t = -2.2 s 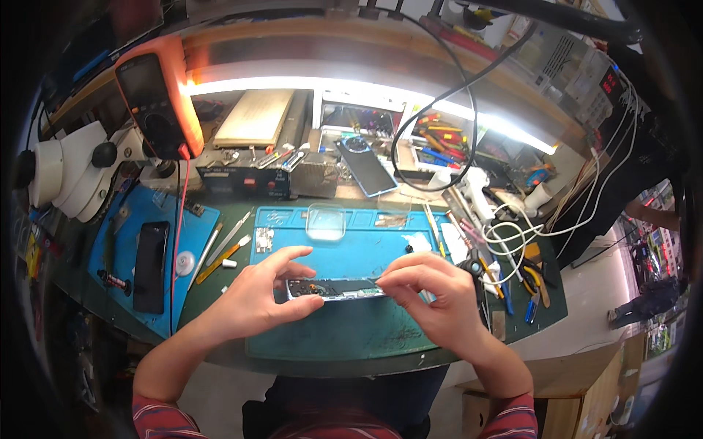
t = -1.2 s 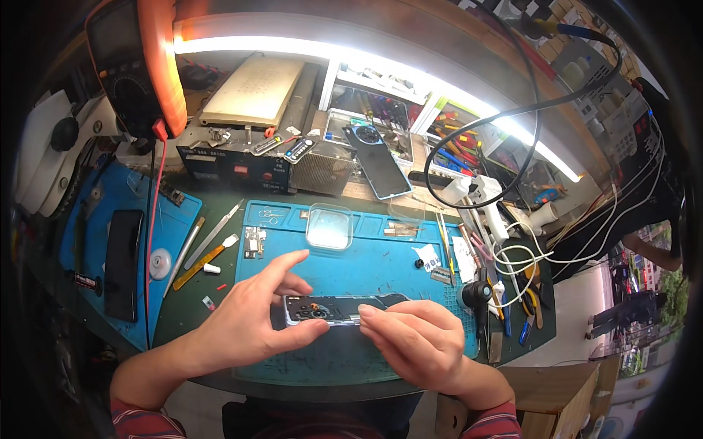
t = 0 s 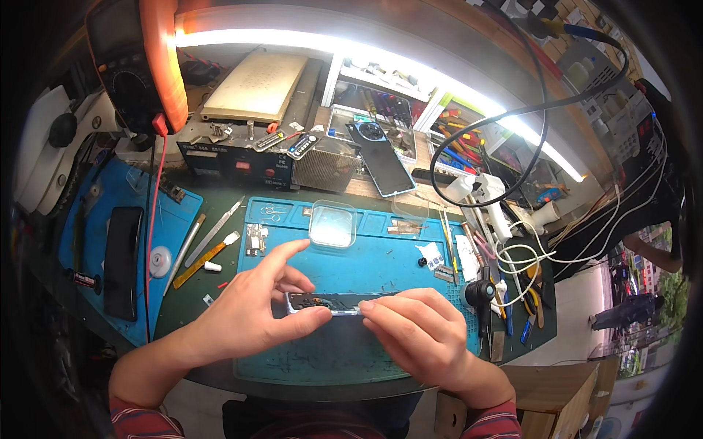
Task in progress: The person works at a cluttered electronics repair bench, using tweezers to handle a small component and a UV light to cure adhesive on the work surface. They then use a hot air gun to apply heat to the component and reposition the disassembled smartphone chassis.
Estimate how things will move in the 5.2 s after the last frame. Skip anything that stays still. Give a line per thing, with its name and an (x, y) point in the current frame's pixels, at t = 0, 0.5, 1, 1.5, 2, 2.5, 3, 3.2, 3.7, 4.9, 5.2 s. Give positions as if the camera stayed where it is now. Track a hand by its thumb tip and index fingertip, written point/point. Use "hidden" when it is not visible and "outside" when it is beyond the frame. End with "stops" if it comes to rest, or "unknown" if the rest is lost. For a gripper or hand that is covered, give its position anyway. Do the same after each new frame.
left hand: (323, 319)/(304, 245) (320, 307)/(300, 243) (325, 306)/(299, 245) (320, 303)/(299, 243) (322, 315)/(299, 229) (314, 303)/(333, 289) stops
right hand: (380, 327)/(368, 303) (385, 320)/(369, 300) (387, 321)/(369, 300) (386, 320)/(369, 299) (377, 301)/(367, 287) (360, 305)/(356, 291) (360, 309)/(356, 293) (365, 310)/(357, 294) stops

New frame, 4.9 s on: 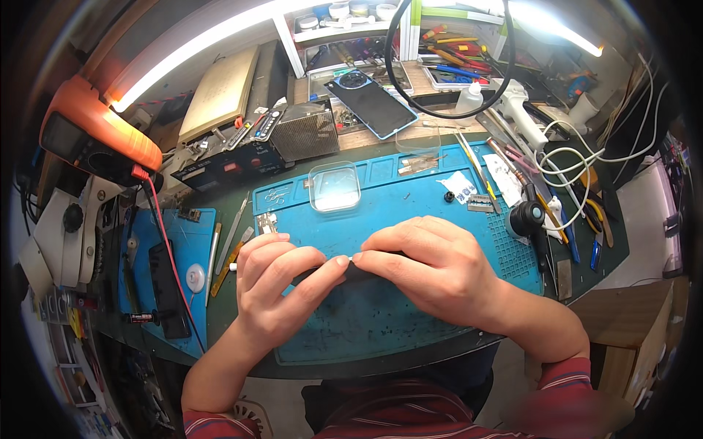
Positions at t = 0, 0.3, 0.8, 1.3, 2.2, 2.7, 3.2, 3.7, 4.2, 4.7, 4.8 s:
opened smartphone chassis: (356, 271) (356, 271) (358, 268) (358, 268) (358, 268) (358, 269) (357, 266) (354, 265) (376, 289) (370, 291) (370, 291)
metal tweezers: hidden hidden hidden hidden hidden hidden hidden (483, 268) (483, 268) (454, 343) (428, 369)
left hand: (334, 274)/(343, 261) (333, 273)/(343, 259) (334, 268)/(340, 246) (334, 266)/(338, 245) (332, 268)/(340, 247) (334, 267)/(339, 247) (335, 266)/(339, 249) (339, 292)/(337, 275) (348, 334)/(333, 273) (362, 365)/(358, 350) (365, 359)/(366, 343)
right hand: (385, 274)/(368, 258) (385, 274)/(369, 257) (376, 266)/(368, 249) (378, 258)/(364, 243) (381, 258)/(359, 246) (377, 266)/(366, 248) (383, 262)/(368, 247) (384, 299)/(365, 279) (476, 285)/(470, 264) (461, 349)/(440, 314) (420, 374)/(413, 340)

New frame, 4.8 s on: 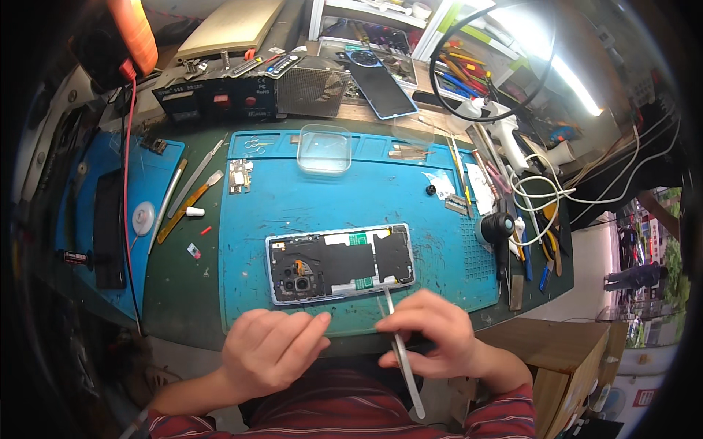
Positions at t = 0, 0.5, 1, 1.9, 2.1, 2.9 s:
metal tweezers: (401, 353) (408, 331) (407, 329) (406, 317) (407, 312) (406, 300)
right hand: (380, 361)/(379, 323) (381, 335)/(373, 317) (380, 332)/(373, 315) (377, 329)/(370, 314) stops

